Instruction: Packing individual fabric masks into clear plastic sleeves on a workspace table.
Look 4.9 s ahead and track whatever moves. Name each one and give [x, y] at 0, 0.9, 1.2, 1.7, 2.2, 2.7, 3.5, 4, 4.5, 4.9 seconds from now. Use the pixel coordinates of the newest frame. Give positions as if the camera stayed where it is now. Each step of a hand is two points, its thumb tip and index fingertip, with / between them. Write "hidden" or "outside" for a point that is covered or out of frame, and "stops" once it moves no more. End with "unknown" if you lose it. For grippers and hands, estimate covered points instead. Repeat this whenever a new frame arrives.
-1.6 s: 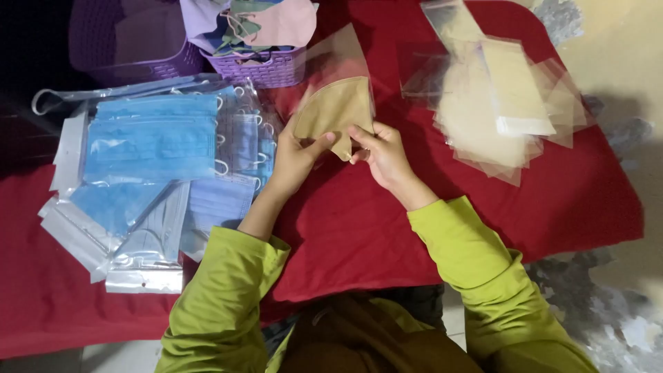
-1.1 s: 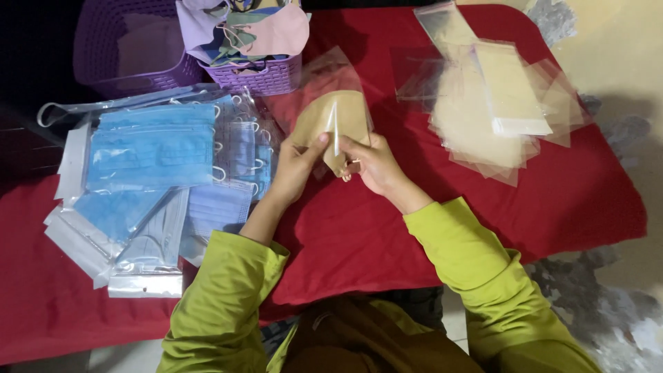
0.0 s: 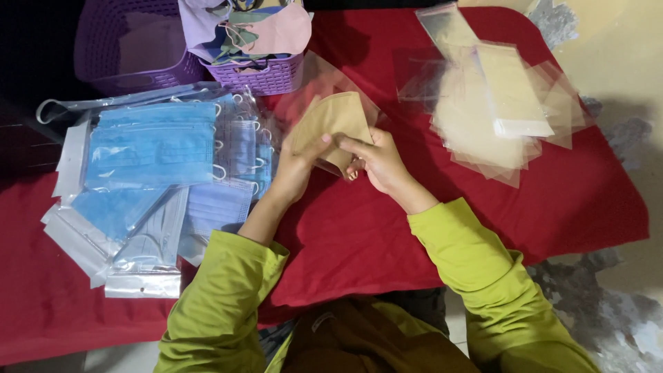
tan fabric mask: [334, 124] [331, 126] [332, 123] [330, 122] [329, 120] [332, 118] [296, 101] [328, 128] [342, 67] [355, 63]
clear plastic sleeve: [327, 108] [331, 116] [331, 119] [329, 114] [327, 116] [332, 115] [310, 100] [334, 122] [349, 65] [362, 62]
left hand: [338, 123]/[330, 111] [341, 148]/[326, 124] [349, 148]/[339, 131] [341, 136]/[336, 127] [343, 130]/[336, 134] [354, 149]/[343, 127] [302, 119]/[315, 119] [308, 126]/[280, 111] [312, 127]/[284, 109] [314, 126]/[289, 109]
right hand: [336, 140]/[342, 137] [343, 142]/[350, 143] [343, 130]/[348, 131] [346, 130]/[350, 129] [353, 125]/[352, 123] [360, 127]/[361, 122] [345, 130]/[345, 118] [374, 123]/[372, 104] [361, 48]/[376, 32] [306, 42]/[315, 46]

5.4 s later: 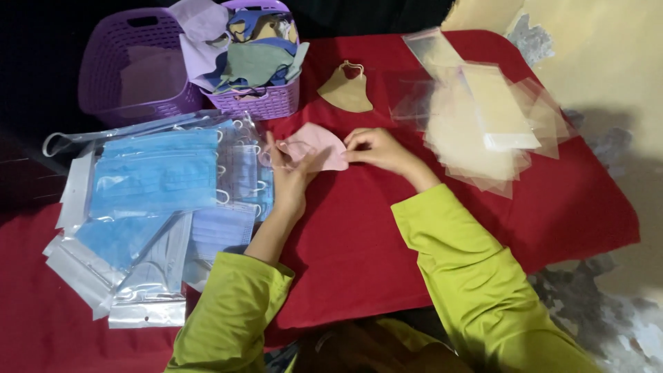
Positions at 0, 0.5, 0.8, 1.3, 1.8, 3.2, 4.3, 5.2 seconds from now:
pink fabric mask: [316, 147] [335, 161] [335, 161] [335, 161] [339, 174] [334, 180] stops
clear plastic sleeve: [425, 102] [425, 102] [422, 99] [420, 98] [359, 97] [303, 130] [312, 130] [312, 139]
left hand: [314, 150]/[265, 134] [325, 162]/[284, 131] [324, 161]/[285, 130] [326, 163]/[285, 130] [331, 161]/[294, 120] [294, 137]/[243, 117] [331, 156]/[294, 123] [280, 138]/[274, 119]
right hand: [344, 159]/[345, 158] [451, 112]/[468, 97] [403, 125]/[409, 112] [397, 125]/[410, 121] [363, 111]/[364, 107] [344, 128]/[340, 122] [338, 153]/[330, 149] [337, 147]/[331, 156]

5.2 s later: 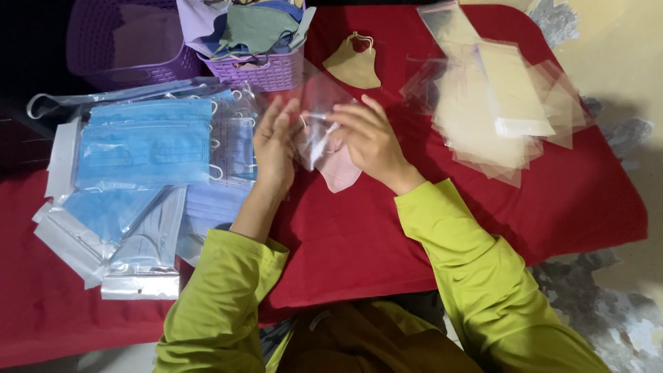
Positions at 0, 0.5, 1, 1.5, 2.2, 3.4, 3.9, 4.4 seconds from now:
pink fabric mask: [338, 164] [334, 164] [352, 135] [341, 132] [326, 118] [324, 103] [323, 106] [311, 100]
clear plastic sleeve: [316, 119] [298, 115] [289, 110] [287, 109] [286, 105] [311, 99] stops
left hand: [282, 116]/[276, 96] [271, 109]/[259, 90] [258, 103]/[258, 94] [260, 105]/[260, 95] [264, 107]/[262, 93] [285, 112]/[269, 88] [305, 120]/[272, 89] [303, 117]/[265, 87]
right hand: [341, 128]/[335, 138] [339, 149]/[345, 143] [361, 127]/[351, 107] [354, 119]/[351, 112] [332, 133]/[336, 116] [342, 115]/[345, 103] [333, 128]/[337, 122] [338, 121]/[341, 116]

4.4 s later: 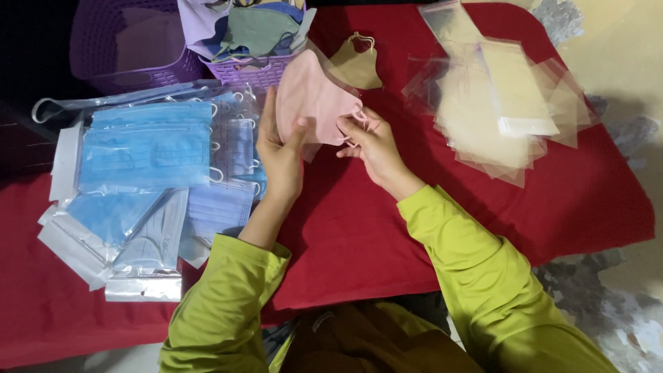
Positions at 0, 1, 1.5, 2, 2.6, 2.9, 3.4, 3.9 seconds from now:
pink fabric mask: [312, 102] [325, 103] [346, 97] [340, 90] [326, 100] [325, 103] [319, 107] [327, 105]
clear plastic sleeve: [311, 96] [321, 70] [345, 63] [341, 66] [328, 80] [325, 84] [321, 97] [328, 94]
left hand: [304, 118]/[266, 89] [319, 125]/[312, 113] [324, 132]/[335, 135] [338, 139]/[346, 143] [318, 131]/[329, 151] [316, 130]/[326, 158] [308, 127]/[313, 134] [334, 131]/[338, 146]
right hand: [339, 122]/[343, 117] [338, 126]/[343, 118] [346, 116]/[350, 117] [346, 113]/[351, 116] [338, 123]/[344, 125] [341, 126]/[348, 116] [329, 137]/[341, 140] [337, 130]/[333, 129]

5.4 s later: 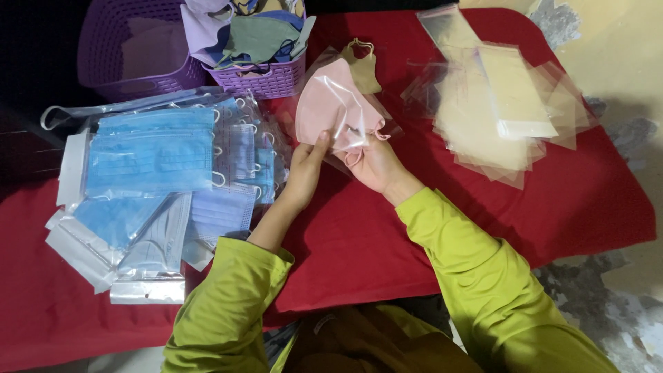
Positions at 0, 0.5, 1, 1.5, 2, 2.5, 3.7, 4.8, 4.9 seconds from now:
pink fabric mask: [333, 108] [294, 96] [301, 102] [358, 57] [361, 33] stops
clear plastic sleeve: [337, 108] [302, 101] [312, 111] [365, 61] [360, 39] stops
gray-green fabric mask: [258, 38] [258, 38] [258, 38] [258, 38] [258, 38] [268, 2] [331, 149] stops
clear plastic sleeve: hidden hidden hidden hidden hidden hidden [431, 92] [405, 91] [383, 100]
left hand: [330, 127]/[340, 137] [280, 118]/[303, 126] [288, 124]/[303, 129] [316, 132]/[323, 125] [321, 131]/[330, 125] [321, 131]/[333, 128] [333, 147]/[289, 104] [330, 154]/[319, 117] [332, 149]/[319, 113]
right hand: [342, 126]/[336, 117] [333, 126]/[326, 107] [349, 104]/[346, 102] [376, 76]/[402, 70] [283, 32]/[279, 27] [311, 18]/outside [435, 97]/[451, 84] [396, 102]/[393, 101] [396, 93]/[387, 94]

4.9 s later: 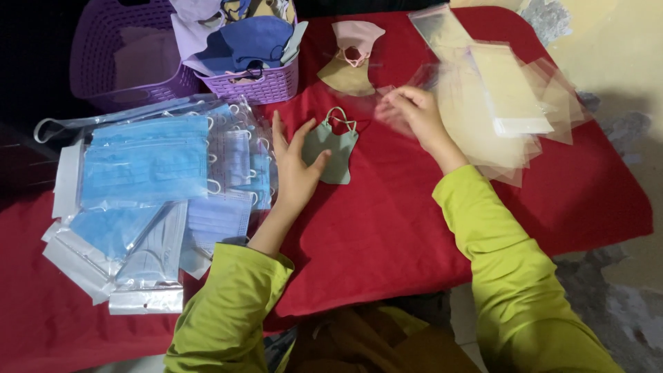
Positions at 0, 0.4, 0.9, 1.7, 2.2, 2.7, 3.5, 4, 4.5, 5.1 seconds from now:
gray-green fabric mask: [331, 153] [324, 154] [324, 154] [324, 154] [324, 154] [324, 154] [322, 150] [323, 145] [322, 137] [342, 127]
clear plastic sleeve: [378, 104] [353, 162] [326, 134] [335, 94] [323, 135] [286, 115] [283, 141] [282, 139] [282, 134] [286, 126]
left hand: [329, 154]/[315, 119] [355, 169]/[340, 125] [323, 140]/[308, 128] [306, 130]/[238, 109] [356, 170]/[328, 113] [286, 120]/[278, 122] [276, 121]/[260, 111] [269, 120]/[256, 115] [266, 119]/[255, 115] [266, 116]/[264, 121]
right hand: [391, 96]/[382, 97] [363, 131]/[349, 128] [377, 120]/[349, 117] [363, 113]/[364, 107] [354, 128]/[359, 104] [321, 169]/[323, 148] [318, 179]/[324, 140] [335, 169]/[327, 141] [340, 149]/[334, 145] [352, 119]/[358, 99]

